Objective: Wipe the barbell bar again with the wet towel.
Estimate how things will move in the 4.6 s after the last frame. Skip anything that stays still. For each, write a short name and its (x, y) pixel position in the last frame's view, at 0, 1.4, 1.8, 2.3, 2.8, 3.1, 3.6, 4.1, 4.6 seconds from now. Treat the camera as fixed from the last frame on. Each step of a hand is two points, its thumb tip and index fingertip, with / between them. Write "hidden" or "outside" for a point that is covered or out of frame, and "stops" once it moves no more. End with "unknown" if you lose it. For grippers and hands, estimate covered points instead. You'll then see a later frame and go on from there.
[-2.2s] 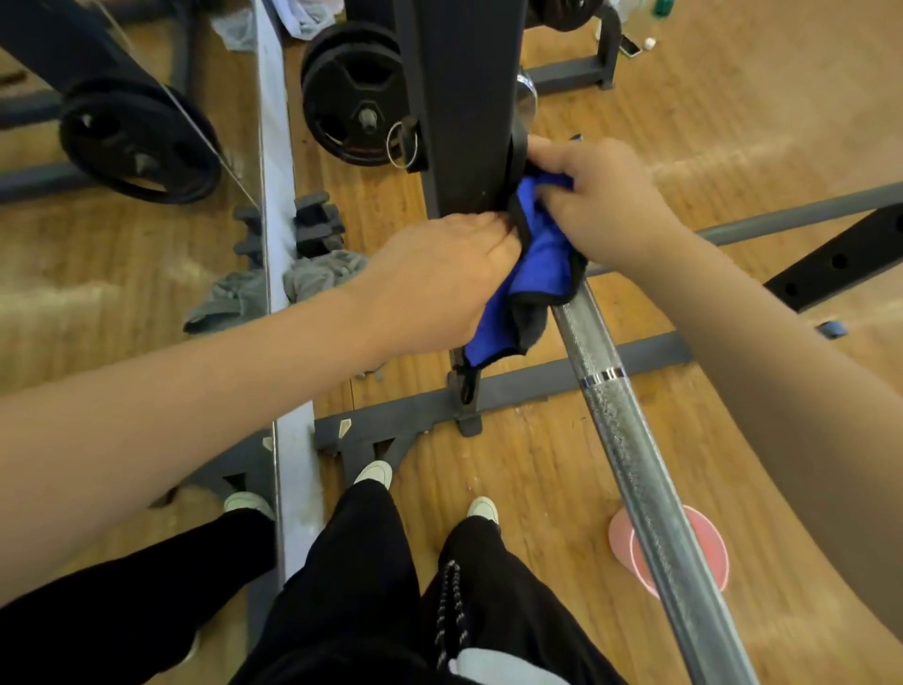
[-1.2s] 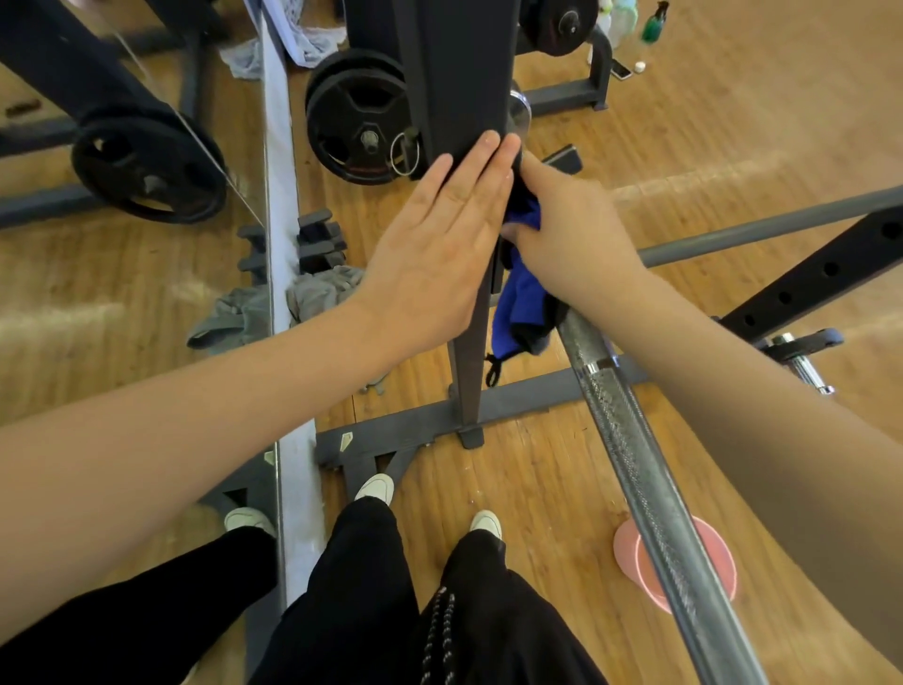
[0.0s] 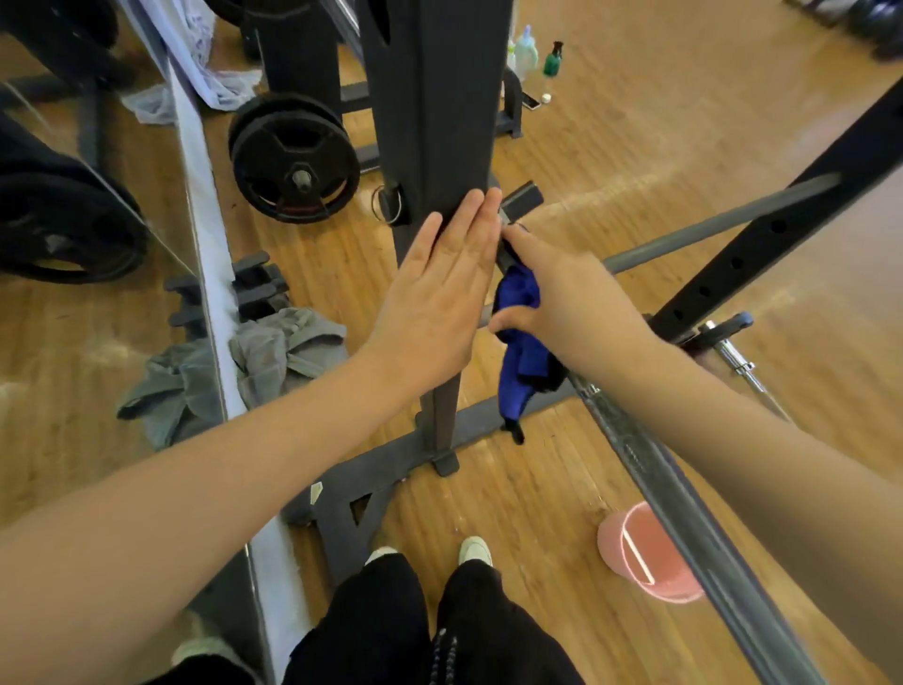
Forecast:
blue towel with black trim: (523, 346) (538, 416) (565, 428) (553, 388) (542, 398) (530, 400) (568, 471) (642, 609) (493, 364)
left hand: (476, 291)/(486, 200) (510, 353)/(549, 240) (502, 341)/(551, 241) (482, 323)/(549, 247) (486, 315)/(555, 242) (492, 318)/(557, 240) (507, 339)/(553, 245) (531, 396)/(582, 299) (468, 362)/(512, 270)
right hand: (485, 314)/(488, 231) (540, 384)/(616, 346) (596, 434)/(622, 365) (581, 384)/(605, 326) (560, 399)/(610, 322) (571, 339)/(588, 303) (604, 435)/(621, 392) (700, 625)/(737, 564) (533, 308)/(560, 242)

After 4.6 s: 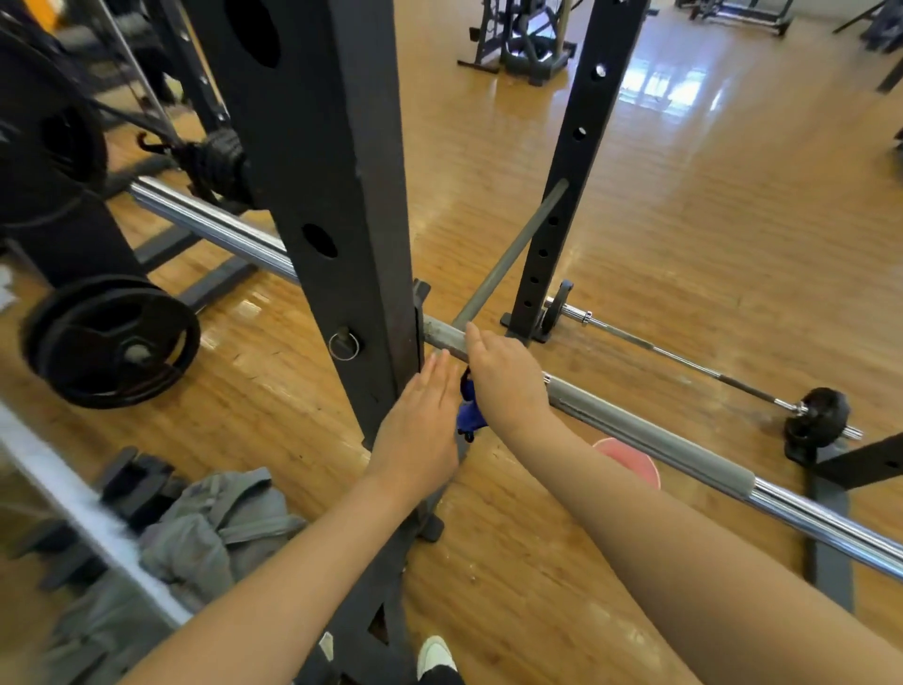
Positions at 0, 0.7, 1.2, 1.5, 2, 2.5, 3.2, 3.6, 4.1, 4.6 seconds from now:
blue towel with black trim: (470, 410) (603, 464) (543, 465) (553, 459) (570, 448) (744, 469) (720, 477) (781, 524) outside outside
left hand: (456, 418)/(454, 344) (462, 442)/(473, 365) (467, 406)/(455, 340) (453, 405)/(438, 337) (555, 429)/(553, 353) (685, 463)/(686, 382) (660, 464)/(668, 388) (647, 499)/(676, 418) outside/(884, 484) outside
right hand: (473, 360)/(466, 311) (607, 435)/(605, 396) (505, 380)/(486, 321) (475, 364)/(462, 322) (571, 420)/(566, 388) (785, 373)/(758, 365) (691, 460)/(702, 441) (770, 528)/(778, 483) outside outside

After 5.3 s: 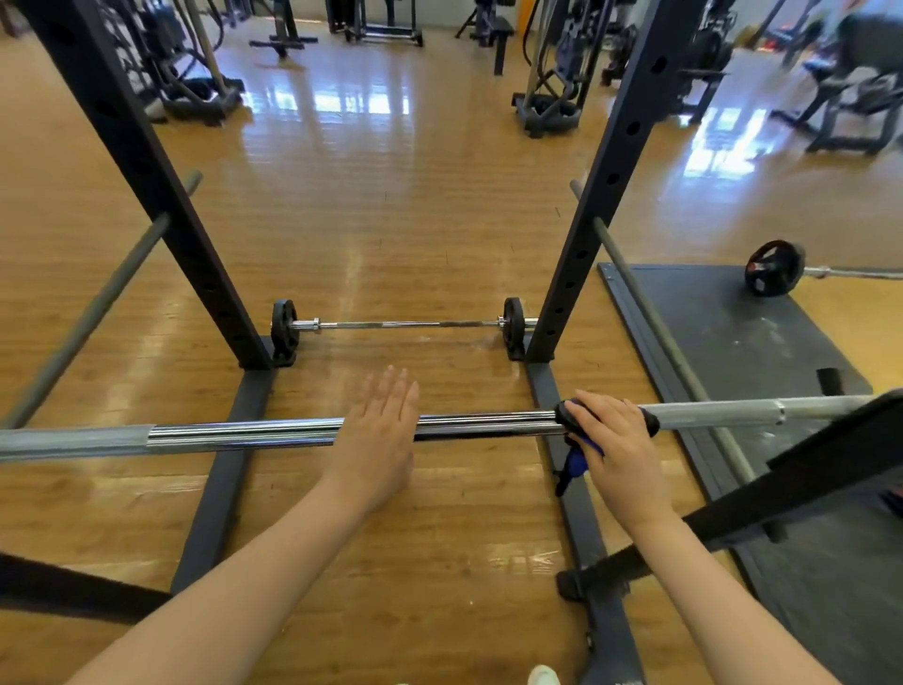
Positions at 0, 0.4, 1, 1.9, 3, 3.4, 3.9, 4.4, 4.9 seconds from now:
blue towel with black trim: (578, 441) (661, 433) (647, 421) (695, 422) (620, 432) (613, 450) (631, 465) (615, 470) (635, 466)
long steel barbell bar: (367, 429) (367, 429) (408, 423) stops
left hand: (390, 483)/(393, 407) (549, 444)/(551, 384) (579, 402)/(590, 371) (586, 401)/(594, 360) (585, 404)/(589, 367) (589, 402)/(594, 366) (582, 406)/(589, 378) (586, 403)/(600, 362) (585, 404)/(596, 365)
right hand: (579, 439)/(570, 403) (653, 437)/(649, 399) (635, 438)/(627, 399) (622, 438)/(621, 386) (630, 432)/(624, 398) (625, 448)/(608, 399) (647, 444)/(634, 404) (634, 440)/(620, 400) (660, 449)/(644, 403)

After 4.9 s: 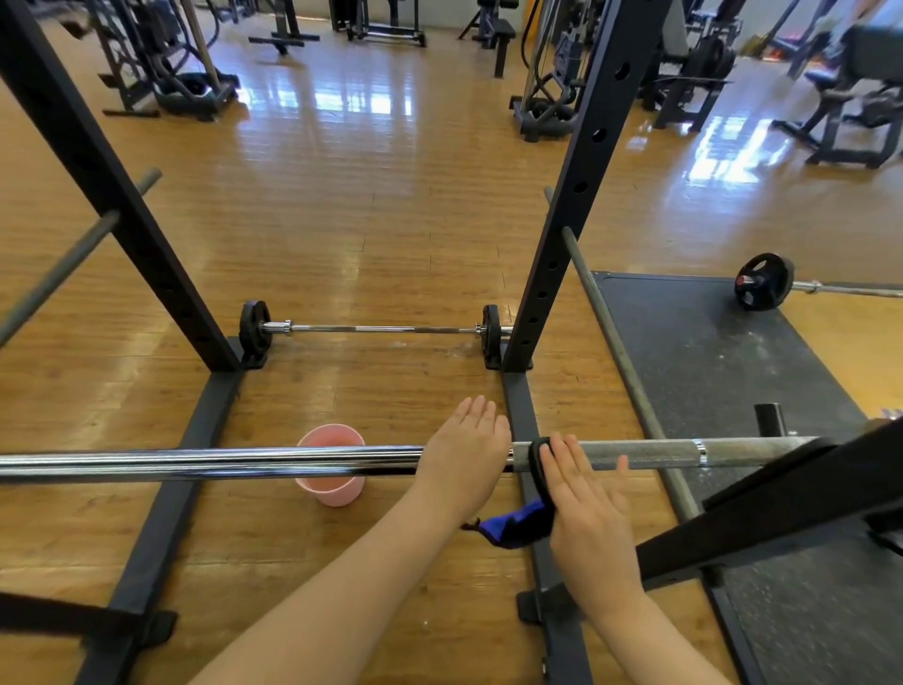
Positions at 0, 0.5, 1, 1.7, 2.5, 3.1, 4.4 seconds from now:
blue towel with black trim: (531, 513) (528, 502) (535, 518) (523, 506) (510, 509) (528, 517) (545, 513)
left hand: (488, 438)/(505, 395) (489, 453)/(495, 419) (492, 431)/(506, 388) (497, 432)/(508, 390) (486, 445)/(508, 392) (470, 447)/(506, 395) (482, 456)/(511, 407)
right hand: (558, 495)/(549, 441) (547, 493)/(533, 441) (566, 506)/(553, 442) (549, 501)/(532, 439) (526, 508)/(511, 444) (559, 488)/(543, 435) (572, 514)/(555, 445)

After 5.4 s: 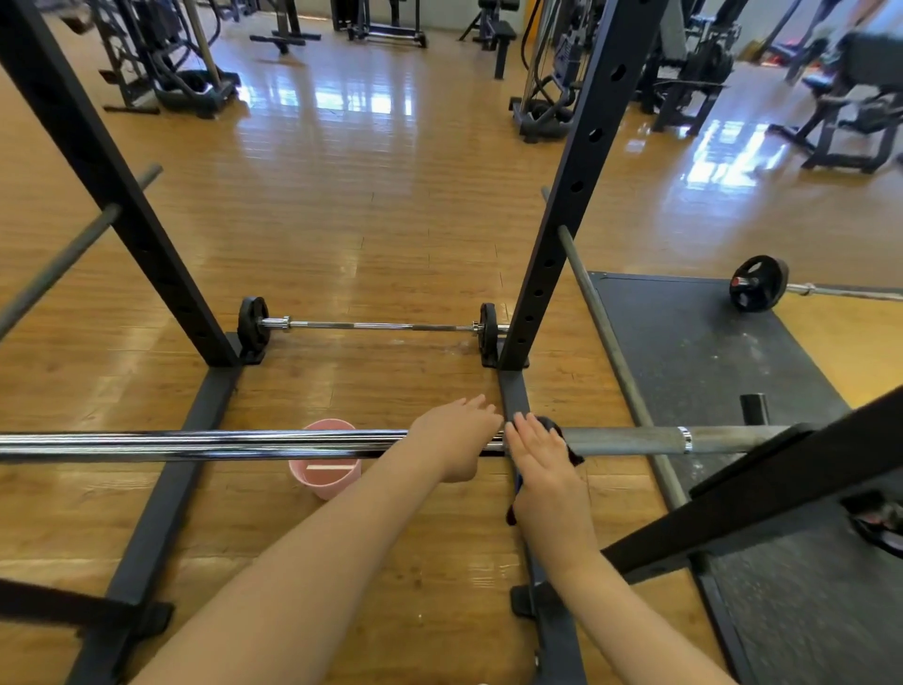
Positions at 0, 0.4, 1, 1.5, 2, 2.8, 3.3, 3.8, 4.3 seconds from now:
blue towel with black trim: (562, 446) (571, 452) (531, 496) (539, 496) (582, 450) (549, 497) (544, 487) (610, 459) (544, 475)
left hand: (469, 443)/(509, 398) (468, 457)/(485, 408) (469, 433)/(501, 373) (469, 439)/(485, 395) (464, 445)/(482, 432) (467, 440)/(480, 418) (480, 443)/(507, 386) (464, 441)/(487, 415) (481, 426)/(500, 383)
right hand: (533, 496)/(511, 432) (531, 470)/(515, 427) (557, 473)/(544, 424) (571, 462)/(557, 424) (549, 489)/(527, 428) (584, 491)/(572, 431) (561, 497)/(544, 432) (567, 494)/(548, 433) (563, 470)/(541, 431)

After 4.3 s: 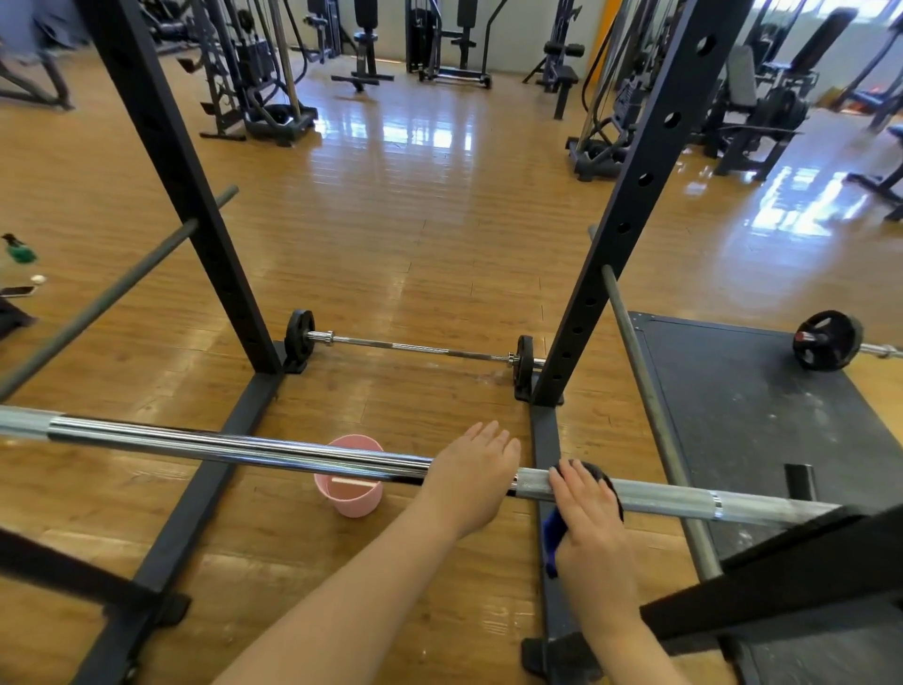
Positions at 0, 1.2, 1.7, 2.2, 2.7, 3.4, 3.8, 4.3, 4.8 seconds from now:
blue towel with black trim: (556, 523) (623, 522) (604, 524) (589, 513) (531, 535) (557, 546) (561, 532) (549, 542) (563, 545)
left hand: (495, 462)/(519, 420) (489, 474)/(507, 436) (493, 464)/(512, 442) (497, 476)/(507, 437) (501, 456)/(518, 412) (488, 477)/(512, 447) (493, 476)/(511, 463) (498, 466)/(522, 432) (501, 479)/(514, 469)
right hand: (576, 520)/(557, 475) (564, 518)/(550, 469) (552, 510)/(533, 463) (536, 509)/(522, 464) (532, 504)/(515, 463) (610, 518)/(597, 474) (572, 512)/(554, 471) (577, 516)/(566, 473) (595, 516)/(581, 473)

